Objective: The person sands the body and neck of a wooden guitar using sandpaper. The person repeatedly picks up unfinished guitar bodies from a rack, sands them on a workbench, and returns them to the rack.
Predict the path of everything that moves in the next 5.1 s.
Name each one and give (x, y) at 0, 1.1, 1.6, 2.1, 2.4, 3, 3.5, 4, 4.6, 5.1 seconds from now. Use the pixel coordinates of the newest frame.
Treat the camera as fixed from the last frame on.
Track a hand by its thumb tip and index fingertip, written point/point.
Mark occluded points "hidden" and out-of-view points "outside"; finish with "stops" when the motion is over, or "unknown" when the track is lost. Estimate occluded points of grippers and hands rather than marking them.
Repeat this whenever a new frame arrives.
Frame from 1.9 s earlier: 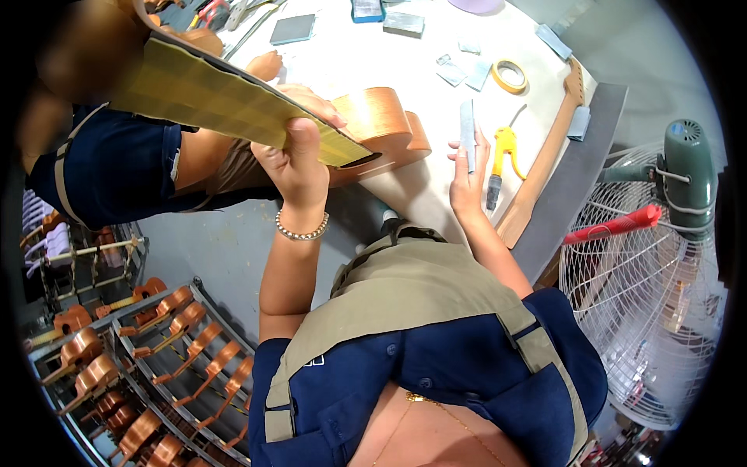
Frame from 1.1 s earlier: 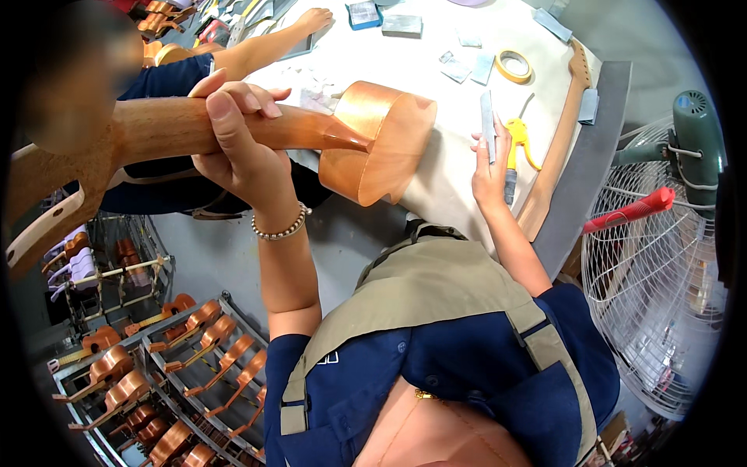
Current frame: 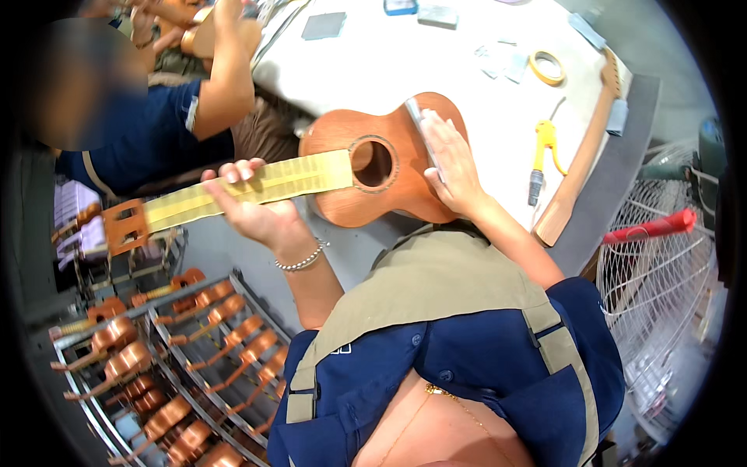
small wooden guitar with taped fretboard: (376, 167) (382, 213) (387, 206) (398, 195) (399, 197) (400, 205) (401, 204) (403, 201) (409, 196) (394, 201)
light blue sandpaper piece: (420, 126) (343, 175) (356, 149) (455, 123) (452, 125) (456, 165) (441, 205) (474, 146) (400, 214) (400, 210)
left hand: (207, 184)/(218, 173) (249, 234)/(270, 232) (248, 228)/(267, 230) (263, 226)/(274, 235) (269, 230)/(280, 240) (276, 253)/(283, 255) (274, 250)/(281, 252) (275, 249)/(279, 248) (267, 248)/(282, 242) (266, 246)/(281, 245)
right hand: (423, 168)/(427, 123) (384, 205)/(348, 195) (392, 185)/(365, 160) (444, 147)/(442, 123) (433, 158)/(434, 129) (446, 205)/(449, 173) (432, 255)/(437, 215) (450, 167)/(453, 139) (404, 260)/(407, 216) (387, 255)/(398, 211)

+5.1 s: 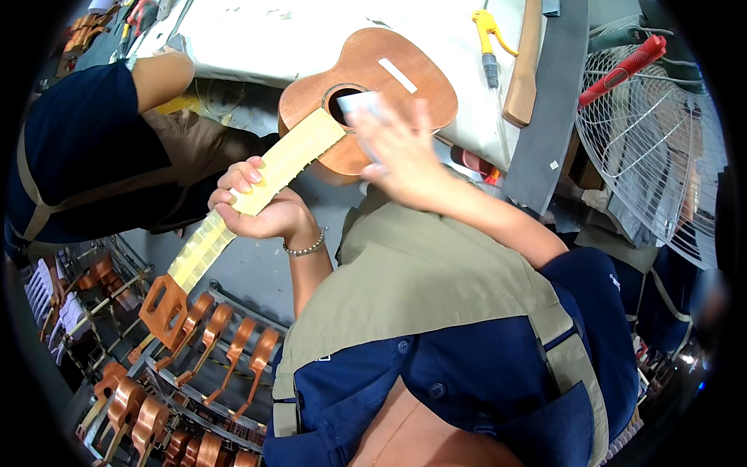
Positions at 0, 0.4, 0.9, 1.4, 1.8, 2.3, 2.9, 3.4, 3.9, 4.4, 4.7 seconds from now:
small wooden guitar with taped fretboard: (350, 99) (349, 100) (346, 85) (350, 91) (346, 92) (407, 34) (365, 59) (313, 64) (304, 72) (304, 91) (299, 144)
light blue sandpaper piece: (360, 113) (369, 133) (309, 169) (328, 159) (459, 88) hidden hidden hidden hidden (369, 57) (296, 72)
left hand: (215, 206)/(232, 198) (205, 181)/(221, 174) (210, 179)/(214, 170) (221, 186)/(213, 175) (167, 188)/(186, 161) outside outside (237, 97)/(278, 59) (242, 85)/(279, 64) (221, 162)/(235, 163) (254, 189)/(257, 179)
right hand: (360, 173)/(357, 114) (413, 167)/(375, 143) (378, 169)/(332, 176) (384, 168)/(341, 171) (456, 106)/(446, 66) (443, 35)/(419, 2) (411, 45)/outside (432, 35)/(429, 3) (373, 39)/outside (379, 70)/(357, 23) (327, 135)/(299, 72)

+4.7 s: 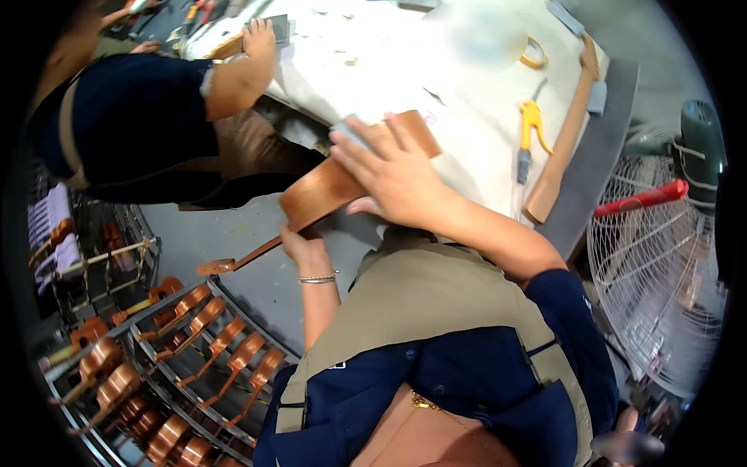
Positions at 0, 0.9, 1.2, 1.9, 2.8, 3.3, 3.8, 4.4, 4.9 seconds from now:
small wooden guitar with taped fretboard: (333, 184) (349, 192) (345, 170) (378, 121) (372, 133) (358, 139) (346, 166) (357, 140) (350, 156)
light blue sandpaper piece: (349, 134) (408, 136) (420, 116) (416, 95) (438, 124) (434, 111) (428, 97) hidden hidden
left hand: (282, 216)/(287, 207) (296, 213)/(303, 201) (264, 203)/(277, 191) (277, 107)/(277, 95) (268, 143)/(271, 122) (308, 104)/(299, 109) (232, 206)/(245, 216) (270, 201)/(264, 188) (279, 217)/(273, 207)
right hand: (363, 199)/(351, 136) (420, 145)/(408, 130) (439, 131)/(420, 114) (416, 136)/(417, 82) (414, 155)/(433, 82) (374, 154)/(365, 86) (443, 109)/(420, 81) (350, 175)/(330, 136) (363, 110)/(356, 90)

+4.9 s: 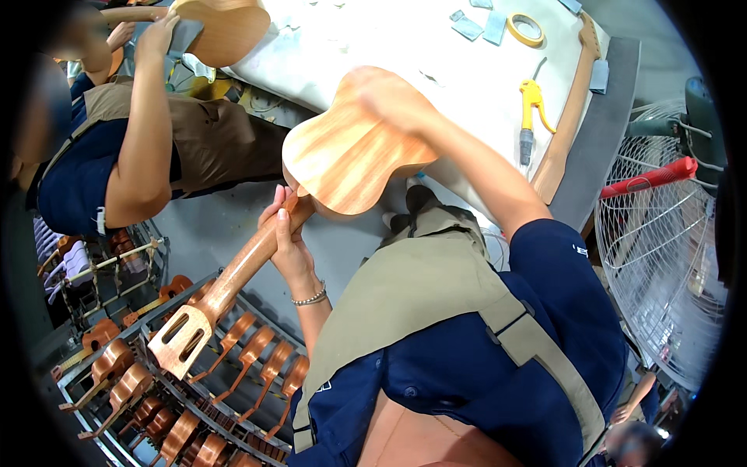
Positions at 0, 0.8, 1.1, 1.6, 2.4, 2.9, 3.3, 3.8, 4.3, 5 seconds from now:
small wooden guitar with taped fretboard: (350, 146) (345, 158) (346, 151) (353, 148) (366, 126) (426, 80) outside (373, 61) (376, 54) (405, 61)
light blue sandpaper piece: hidden hidden (406, 98) (434, 117) (456, 118) (467, 119) (540, 150) (532, 114) (449, 57) (453, 81)
left hand: (282, 210)/(276, 200) (280, 214)/(275, 205) (279, 212)/(275, 205) (274, 210)/(272, 203) (272, 168)/(268, 162) (289, 31)/(326, 15) (512, 22)/(502, 0) (466, 85)/(484, 66) (419, 79)/(415, 30) (420, 75)/(420, 35)
right hand: (362, 99)/(354, 80) (336, 156)/(321, 118) (393, 135)/(383, 101) (418, 157)/(415, 118) (401, 110)/(397, 80) (472, 132)/(474, 115) (548, 155)/(546, 142) (519, 126)/(534, 112) (430, 92)/(442, 58) (450, 109)/(467, 83)

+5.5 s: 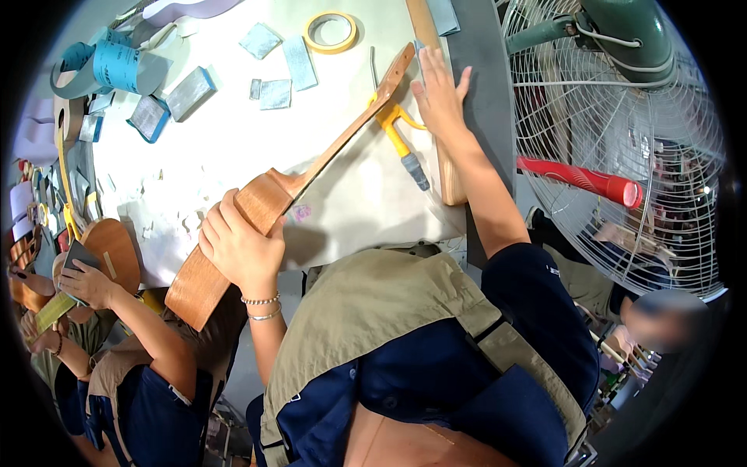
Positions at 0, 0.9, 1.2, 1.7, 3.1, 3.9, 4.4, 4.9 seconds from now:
small wooden guitar with taped fretboard: (251, 216) (250, 244) (249, 244) (248, 249) (265, 238) (241, 261) (242, 245) (247, 254)
light blue sandpaper piece: (423, 55) (386, 56) (388, 56) (385, 44) (333, 109) (291, 164) (291, 143) (352, 94)
left hand: (274, 220)/(233, 191) (306, 241)/(288, 216) (315, 239)/(289, 211) (319, 241)/(290, 212) (281, 208)/(245, 188) (293, 214)/(265, 200) (261, 212)/(220, 183) (278, 232)/(234, 207)
right hand: (393, 99)/(396, 65) (379, 91)/(379, 57) (372, 89)/(370, 57) (370, 90)/(368, 55) (333, 137)/(317, 110) (312, 201)/(287, 174) (313, 170)/(296, 135) (332, 137)/(332, 99)

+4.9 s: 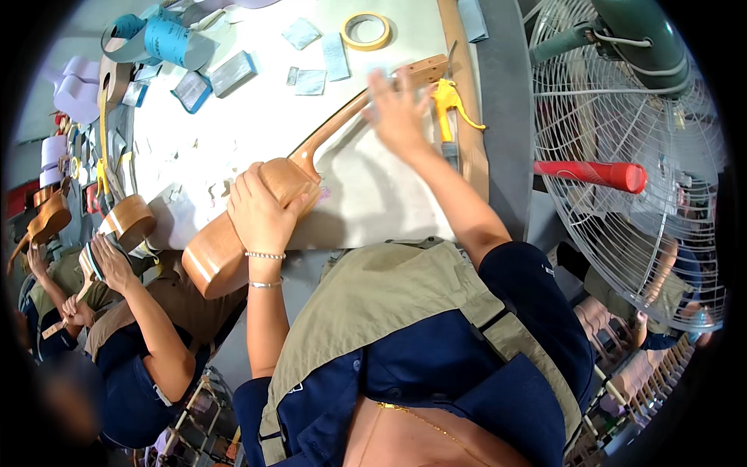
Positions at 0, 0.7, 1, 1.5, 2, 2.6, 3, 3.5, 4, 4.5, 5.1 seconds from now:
small wooden guitar with taped fretboard: (263, 210) (280, 210) (295, 195) (271, 233) (274, 268) (272, 268) (276, 304) (311, 329) (305, 332) (287, 324) (321, 365)
light blue sandpaper piece: (379, 82) (424, 59) (461, 55) (447, 30) (302, 58) (281, 73) (382, 101) (320, 169) (315, 194) (337, 116) (368, 111)
yellow air blow gun: (445, 103) (445, 103) (445, 103) (445, 103) (445, 103) (445, 103) (445, 103) (445, 103) (445, 103) (445, 103) (397, 121)
left hand: (296, 196)/(258, 164) (312, 212)/(269, 183) (351, 137)/(323, 107) (288, 167)/(288, 151) (269, 201)/(269, 183) (266, 216)/(265, 200) (298, 237)/(288, 232) (321, 244)/(318, 244) (317, 245)/(314, 245) (309, 256)/(296, 256) (294, 381)/(291, 382)
right hand: (358, 118)/(361, 84) (425, 81)/(431, 55) (459, 70)/(471, 50) (472, 90)/(450, 52) (355, 155)/(330, 103) (348, 141)/(308, 110) (382, 126)/(376, 99) (346, 195)/(316, 173) (349, 211)/(320, 190) (339, 151)/(335, 114) (400, 137)/(393, 105)

